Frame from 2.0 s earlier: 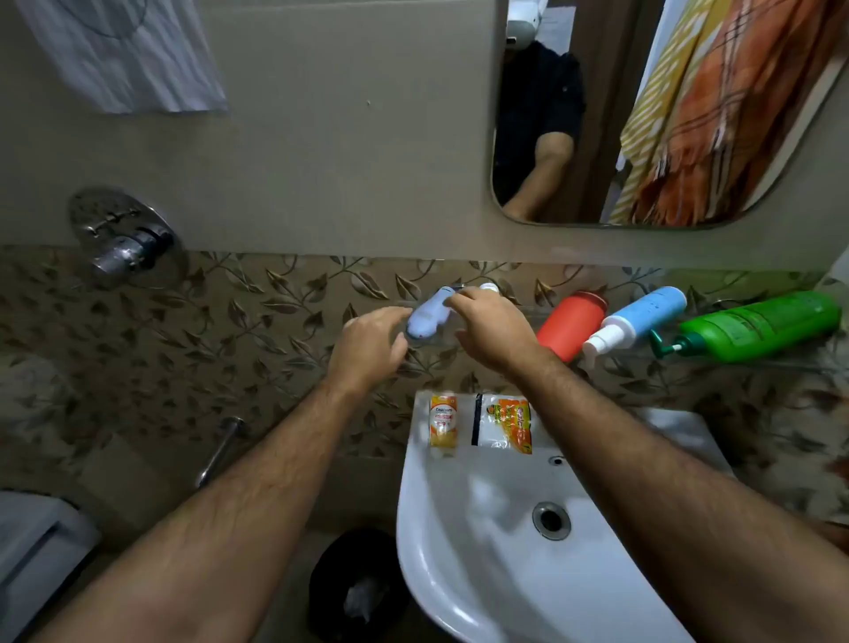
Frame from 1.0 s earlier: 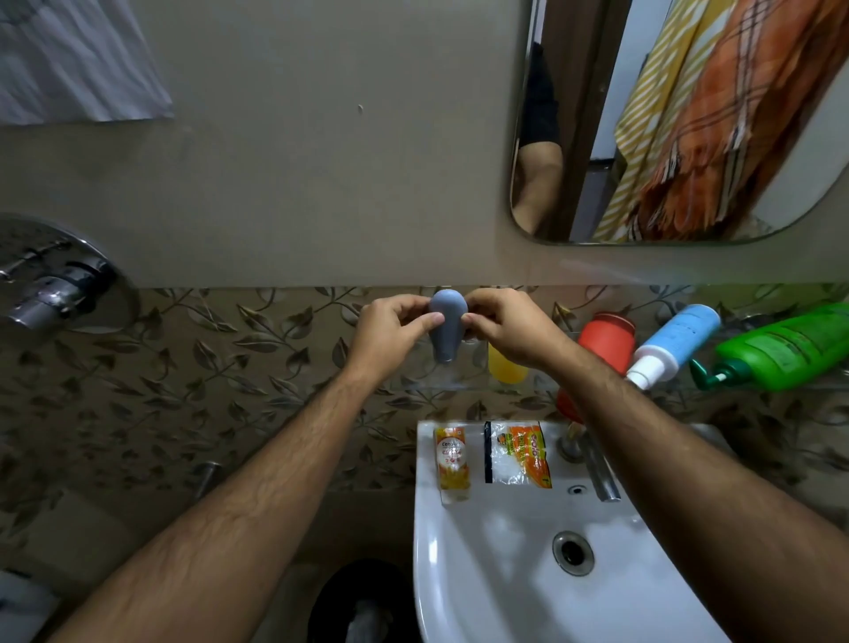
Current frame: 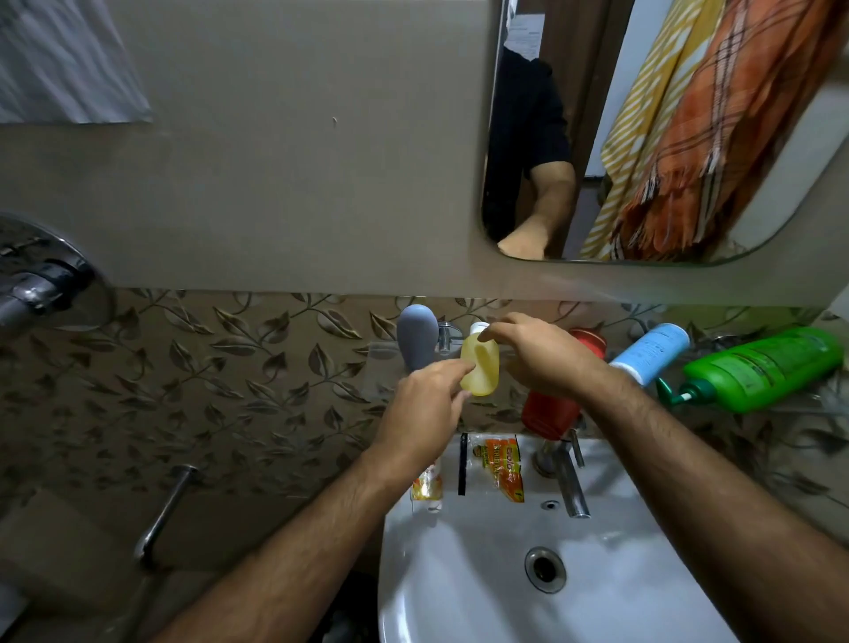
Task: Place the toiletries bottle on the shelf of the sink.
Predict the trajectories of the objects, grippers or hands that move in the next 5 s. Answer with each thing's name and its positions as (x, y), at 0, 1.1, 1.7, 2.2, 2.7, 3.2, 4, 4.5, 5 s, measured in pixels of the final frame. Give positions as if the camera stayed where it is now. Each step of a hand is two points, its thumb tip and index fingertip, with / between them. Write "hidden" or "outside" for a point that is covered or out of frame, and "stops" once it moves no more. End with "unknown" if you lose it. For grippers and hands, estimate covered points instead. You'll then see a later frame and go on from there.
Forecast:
small yellow squeeze bottle: (480, 362) (498, 346) (500, 338) stops
red conditioner bottle: (561, 391) (561, 391) (561, 391) (561, 391) (568, 386) (575, 385) (596, 333) (597, 313) (593, 316)
left hand: (472, 390)/(477, 353) (486, 345)/(483, 331) (492, 351)/(482, 322) (493, 353)/(475, 313) (499, 397)/(511, 374) (539, 427)/(553, 378) (573, 343)/(573, 302) (580, 307)/(580, 253) (577, 309)/(579, 252)
right hand: (506, 359)/(478, 331) (510, 334)/(493, 328) (512, 341)/(506, 326) (509, 341)/(505, 328) (572, 370)/(560, 355) (582, 430)/(565, 377) (604, 350)/(588, 319) (613, 291)/(599, 284) (613, 292)/(595, 282)

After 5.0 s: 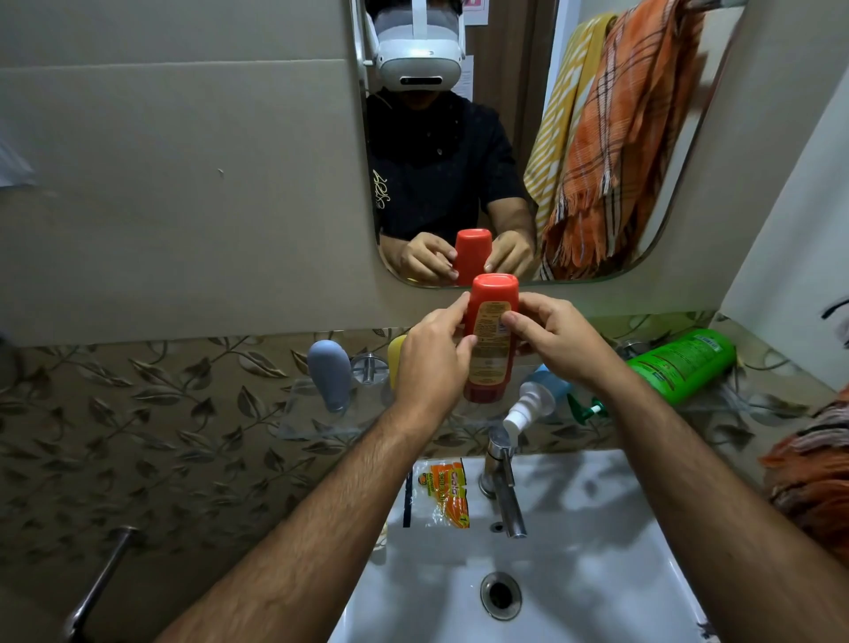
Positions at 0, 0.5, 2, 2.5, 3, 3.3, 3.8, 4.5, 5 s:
light blue bottle with white pump: (543, 394) (543, 394) (572, 342) (569, 338) (567, 338) stops
green pump shampoo bottle: (673, 369) (673, 369) (673, 369) (673, 369) (673, 369) (673, 369) (659, 376) (691, 318) (684, 317)
left hand: (473, 332)/(469, 279) (492, 373)/(488, 365) (561, 382)/(547, 336) (570, 380)/(547, 331) (572, 383)/(545, 330) (568, 390)/(546, 348) (576, 411)/(564, 394) (654, 381)/(635, 330) (671, 352)/(646, 313)
right hand: (505, 314)/(490, 305) (537, 341)/(534, 309) (573, 338)/(569, 308) (583, 361)/(576, 321) (577, 362)/(577, 325) (622, 357)/(607, 325) (653, 429)/(631, 368) (719, 308)/(694, 287) (731, 299)/(690, 282)

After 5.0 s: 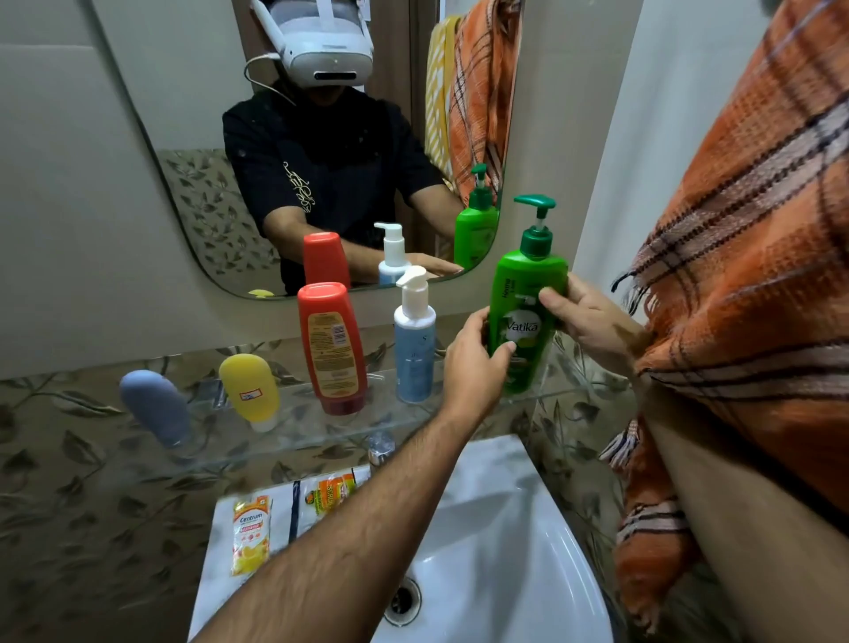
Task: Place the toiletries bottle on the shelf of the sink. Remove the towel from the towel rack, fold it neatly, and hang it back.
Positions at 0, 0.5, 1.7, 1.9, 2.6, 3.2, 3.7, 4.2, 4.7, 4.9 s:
left hand: (511, 344)/(490, 307) (505, 341)/(489, 309) (522, 362)/(486, 320) (530, 398)/(491, 350) (410, 623)/(426, 468) outside/(735, 533) unknown
right hand: (536, 292)/(521, 276) (527, 330)/(520, 302) (527, 329)/(539, 303) (532, 354)/(548, 327) (428, 588)/(541, 487) unknown

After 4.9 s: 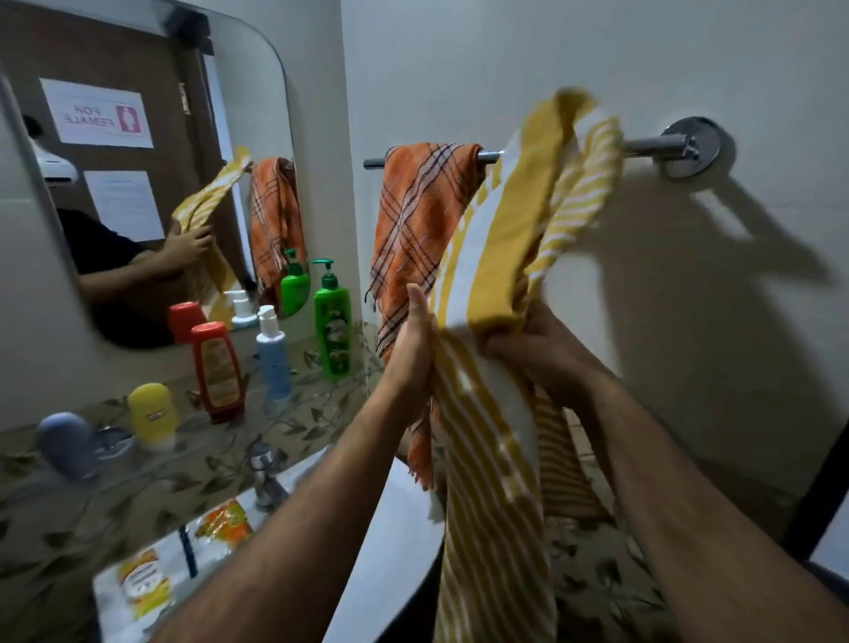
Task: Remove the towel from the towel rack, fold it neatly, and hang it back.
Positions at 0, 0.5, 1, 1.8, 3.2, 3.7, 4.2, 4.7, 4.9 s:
yellow and white striped towel: (501, 365) (365, 537) (235, 640) outside outside outside outside outside outside
left hand: (424, 278)/(467, 288) (335, 419)/(352, 415) (180, 509)/(215, 510) outside outside outside outside outside outside
right hand: (480, 348)/(469, 309) (390, 401)/(364, 414) (233, 544)/(221, 524) (275, 620)/(272, 623) outside outside outside outside/(105, 638) outside

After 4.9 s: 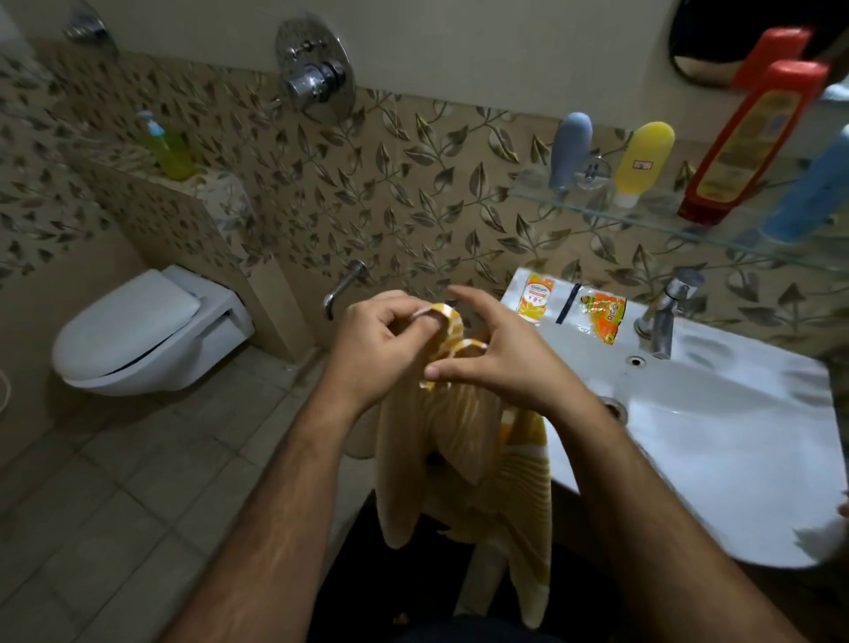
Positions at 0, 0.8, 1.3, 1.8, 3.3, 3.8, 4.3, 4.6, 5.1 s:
yellow and white striped towel: (464, 444) (460, 417) (430, 454) (469, 416) (459, 446) (448, 445) (458, 428) (453, 423) (431, 432)
left hand: (436, 314)/(444, 319) (399, 359)/(399, 376) (451, 345)/(451, 345) (365, 358)/(359, 354) (422, 360)/(440, 347) (335, 316)/(344, 312) (366, 378)/(352, 364) (353, 379)/(345, 375) (409, 339)/(421, 329)
right hand: (419, 373)/(440, 294) (520, 288)/(530, 298) (435, 369)/(458, 368) (504, 299)/(510, 317) (461, 348)/(446, 348) (484, 433)/(472, 374) (480, 306)/(493, 338) (480, 287)/(495, 323) (427, 331)/(438, 337)

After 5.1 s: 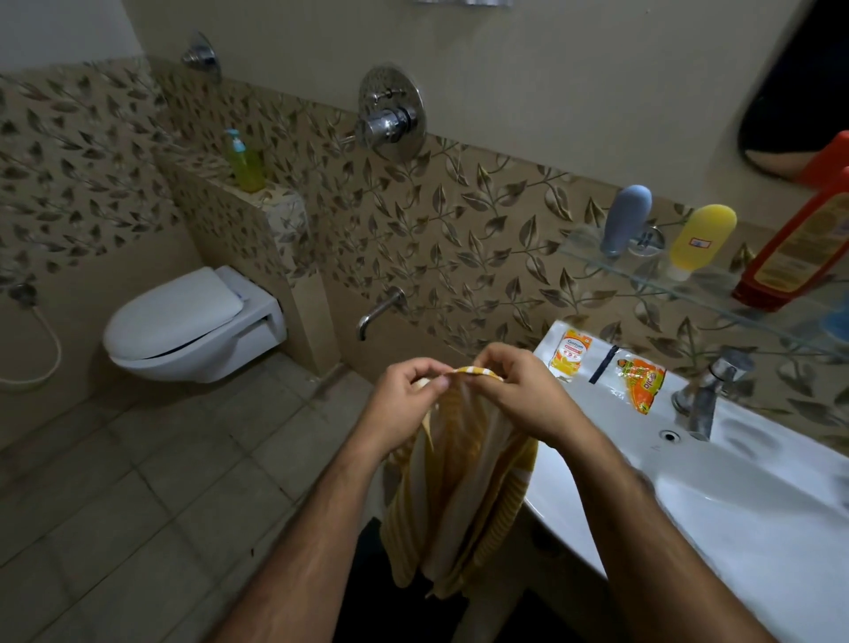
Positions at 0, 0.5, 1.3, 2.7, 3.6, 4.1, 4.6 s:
yellow and white striped towel: (454, 477) (439, 468) (433, 449) (456, 506) (440, 464) (452, 498) (446, 467)
left hand: (445, 379)/(458, 372) (441, 338)/(447, 341) (391, 310)/(396, 313) (453, 381)/(453, 393) (405, 378)/(406, 349) (454, 369)/(455, 380) (400, 351)/(403, 357)
right hand: (464, 375)/(474, 383) (479, 404)/(492, 406) (513, 395)/(511, 399) (491, 398)/(491, 405) (471, 360)/(468, 374) (501, 383)/(497, 387) (508, 381)/(497, 389)

